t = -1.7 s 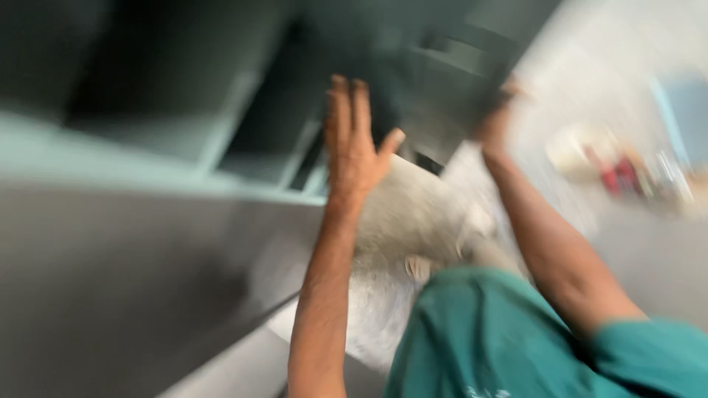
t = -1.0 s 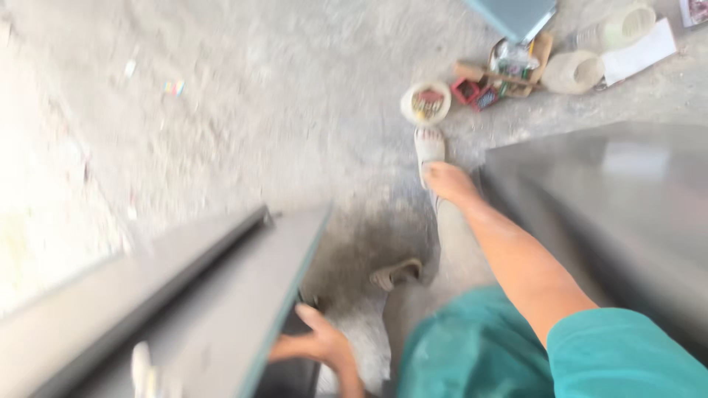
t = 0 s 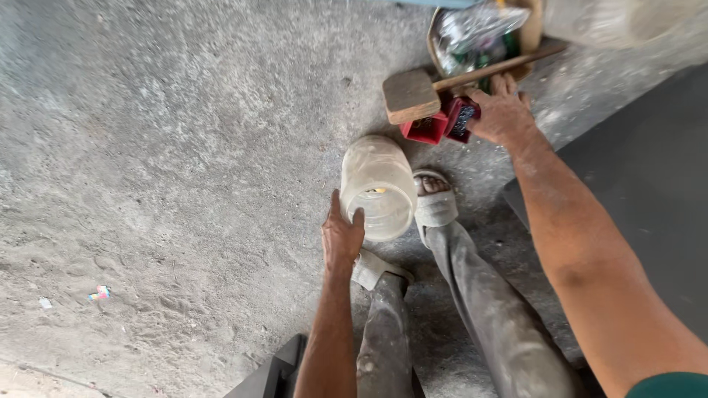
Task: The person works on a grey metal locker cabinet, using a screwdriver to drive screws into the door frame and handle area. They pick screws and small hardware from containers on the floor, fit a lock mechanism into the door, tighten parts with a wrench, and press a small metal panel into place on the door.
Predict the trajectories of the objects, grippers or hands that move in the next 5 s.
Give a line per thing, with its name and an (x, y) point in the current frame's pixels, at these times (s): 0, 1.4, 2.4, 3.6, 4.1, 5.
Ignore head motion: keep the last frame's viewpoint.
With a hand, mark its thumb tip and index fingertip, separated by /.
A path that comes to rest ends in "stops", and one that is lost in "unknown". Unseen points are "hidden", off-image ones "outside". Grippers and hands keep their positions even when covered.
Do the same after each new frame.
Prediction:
screwdriver with green handle and yellow shaft: hidden (449, 170) outside outside outside outside
left hand: (363, 203)/(329, 170) (337, 284)/(316, 275) outside outside outside outside
right hand: (464, 125)/(461, 84) (440, 157)/(446, 159) outside outside outside outside

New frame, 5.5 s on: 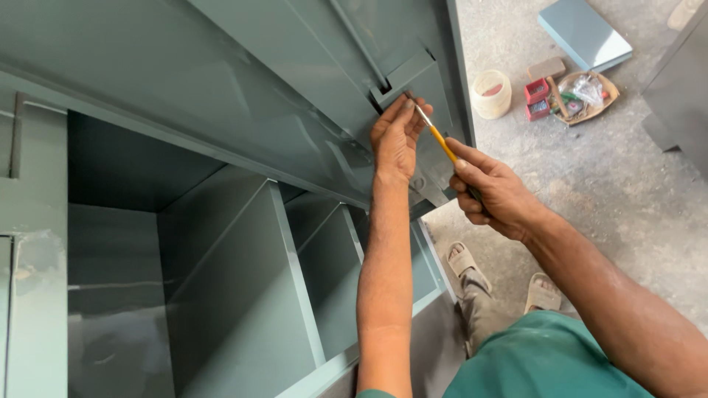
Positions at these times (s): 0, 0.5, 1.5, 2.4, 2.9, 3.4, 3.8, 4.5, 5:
screwdriver with green handle and yellow shaft: (449, 151) (445, 148) (443, 144) (445, 149) (449, 151) (445, 153) (448, 155) (466, 163) (513, 264)
left hand: (409, 103)/(411, 94) (419, 106)/(421, 100) (412, 101)/(420, 97) (411, 98)/(416, 97) (408, 98)/(415, 92) (398, 97)/(406, 92) (401, 93)/(409, 86) (411, 88)/(415, 89) (407, 95)/(418, 94)
right hand: (462, 163)/(450, 142) (452, 173)/(449, 140) (453, 186)/(454, 149) (467, 173)/(459, 156) (466, 167)/(461, 153) (441, 159)/(436, 167) (437, 143)/(435, 148) (442, 145)/(445, 141) (501, 247)/(492, 237)

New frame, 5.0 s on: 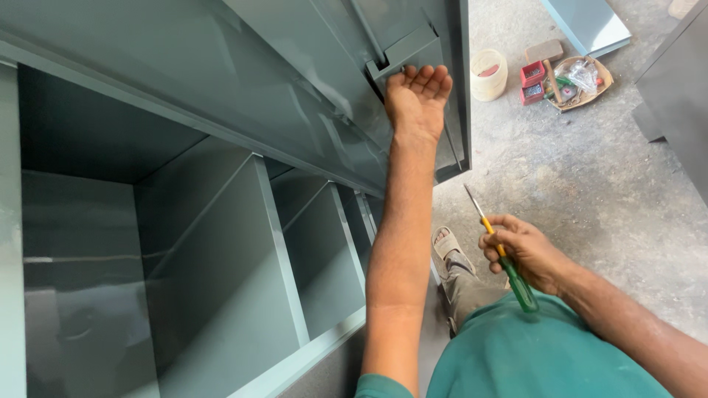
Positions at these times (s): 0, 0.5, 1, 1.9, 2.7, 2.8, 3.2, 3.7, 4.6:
screwdriver with green handle and yellow shaft: (499, 248) (506, 229) (461, 178) (438, 172) (437, 169) (437, 170) (445, 182) (450, 183) (441, 176)
left hand: (403, 70)/(414, 70) (399, 72)/(417, 73) (415, 129)/(424, 126) (422, 123)/(423, 117) (424, 127)/(427, 125) (427, 129)/(431, 128) (428, 129)/(434, 128) (430, 127)/(431, 125) (424, 129)/(429, 127)
right hand: (488, 230)/(479, 220) (501, 221)/(493, 206) (460, 184)/(455, 177) (439, 166)/(429, 162) (439, 170)/(433, 164) (436, 170)/(430, 162) (459, 211)/(443, 214) (462, 195)/(451, 188) (450, 179)/(439, 167)

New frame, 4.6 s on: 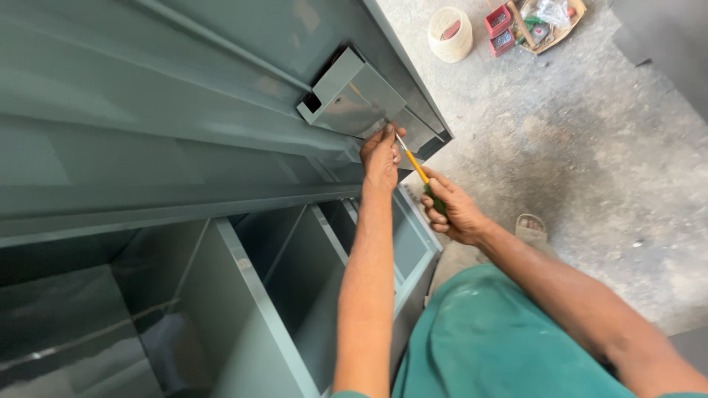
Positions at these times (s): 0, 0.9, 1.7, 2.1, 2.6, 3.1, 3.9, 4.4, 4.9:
screwdriver with green handle and yellow shaft: (420, 171) (430, 166) (419, 173) (419, 171) (416, 166) (414, 149) (418, 159) stops
left hand: (392, 123)/(397, 120) (402, 123)/(408, 121) (391, 123)/(392, 116) (386, 117)/(389, 112) (386, 122)/(392, 120) (391, 114)/(396, 112) (368, 124)/(380, 125) (382, 115)/(393, 101) (360, 120)/(399, 122)
right hand: (428, 178)/(415, 164) (450, 173)/(431, 175) (424, 177)/(414, 169) (426, 177)/(415, 166) (425, 171)/(413, 158) (420, 168)/(414, 146) (424, 166)/(413, 153) (441, 176)/(430, 166) (439, 171)/(426, 160)

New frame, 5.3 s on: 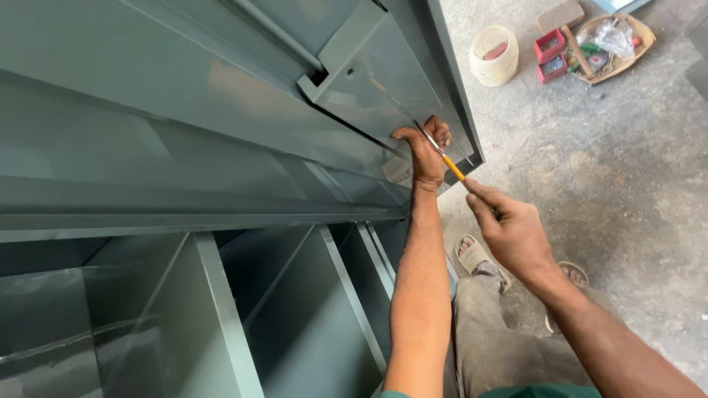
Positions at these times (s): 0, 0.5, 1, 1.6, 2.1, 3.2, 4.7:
screwdriver with green handle and yellow shaft: (459, 176) (459, 188) (456, 176) (458, 185) (447, 178) (469, 187) (487, 89)
grey metal lock cover plate: (372, 80) (376, 86) (372, 78) (372, 78) (372, 78) (372, 78) (398, 75)
grey metal cabinet door: (260, 105) (260, 105) (260, 105) (260, 105) (260, 105) (260, 105) (307, 89)
left hand: (393, 130)/(434, 139) (390, 133)/(434, 142) (400, 155)/(436, 142) (418, 144)/(434, 149) (414, 141)/(429, 147) (430, 137)/(445, 141) (440, 111)/(446, 115)
right hand: (470, 199)/(466, 180) (463, 208)/(456, 184) (464, 214)/(459, 178) (473, 214)/(466, 189) (462, 214)/(466, 188) (487, 221)/(489, 197) (440, 87)/(445, 10)

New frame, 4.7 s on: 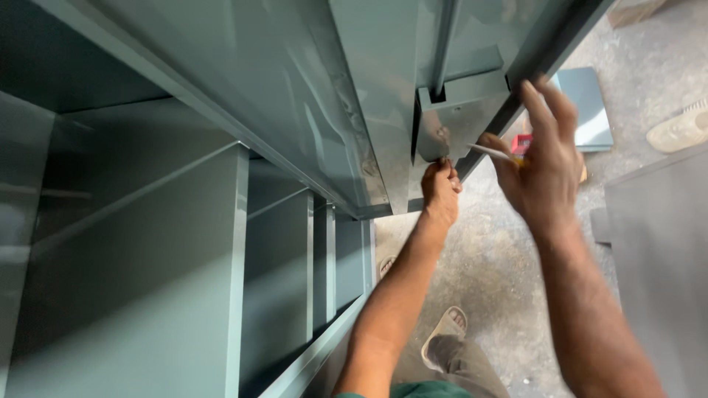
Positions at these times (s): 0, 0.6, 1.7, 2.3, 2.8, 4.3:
screwdriver with green handle and yellow shaft: (520, 163) (513, 136) (363, 250) (285, 252) stops
grey metal lock cover plate: (459, 116) (455, 155) (293, 253) (298, 248) (285, 254) (285, 254)
grey metal cabinet door: (398, 88) (398, 134) stops
left hand: (447, 152)/(451, 157) (450, 160)/(456, 172) (304, 261)/(310, 260) (276, 261)/(273, 245) (424, 168)/(420, 152) (428, 138)/(446, 129)
right hand: (482, 141)/(521, 96) (484, 142)/(469, 108) (343, 252)/(328, 226) (335, 214)/(330, 206) (455, 130)/(480, 111) (446, 142)/(447, 141)

